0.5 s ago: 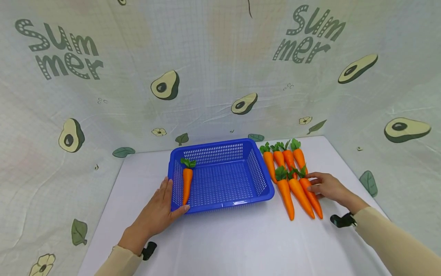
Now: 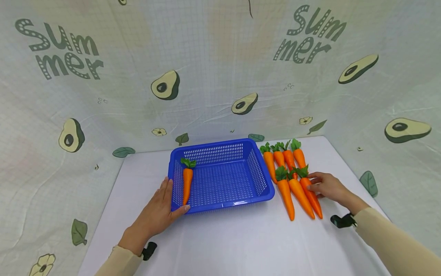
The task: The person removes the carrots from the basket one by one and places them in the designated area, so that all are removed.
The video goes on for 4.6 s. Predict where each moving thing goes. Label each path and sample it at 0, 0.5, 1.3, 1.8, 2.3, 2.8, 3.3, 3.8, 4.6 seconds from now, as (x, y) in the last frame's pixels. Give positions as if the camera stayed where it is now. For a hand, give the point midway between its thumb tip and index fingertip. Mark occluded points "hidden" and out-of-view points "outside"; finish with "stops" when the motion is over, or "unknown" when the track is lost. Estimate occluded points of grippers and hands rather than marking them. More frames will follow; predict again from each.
orange toy carrot with green leaves: (187, 183) (187, 183) (187, 183) (187, 183) (187, 183) (187, 183) (186, 184) (188, 179) (214, 158)
right hand: (310, 185) (311, 175) (274, 148) (217, 162) (197, 172) (193, 177) (185, 177) (184, 170) (214, 146)

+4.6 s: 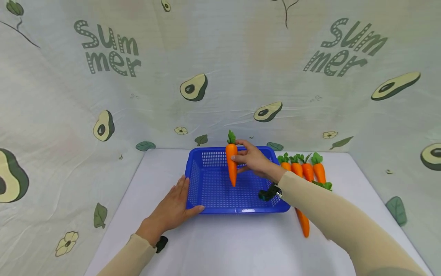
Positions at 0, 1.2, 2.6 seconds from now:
orange toy carrot with green leaves: (232, 162) (342, 188) hidden
right hand: (233, 150) (341, 174) unknown

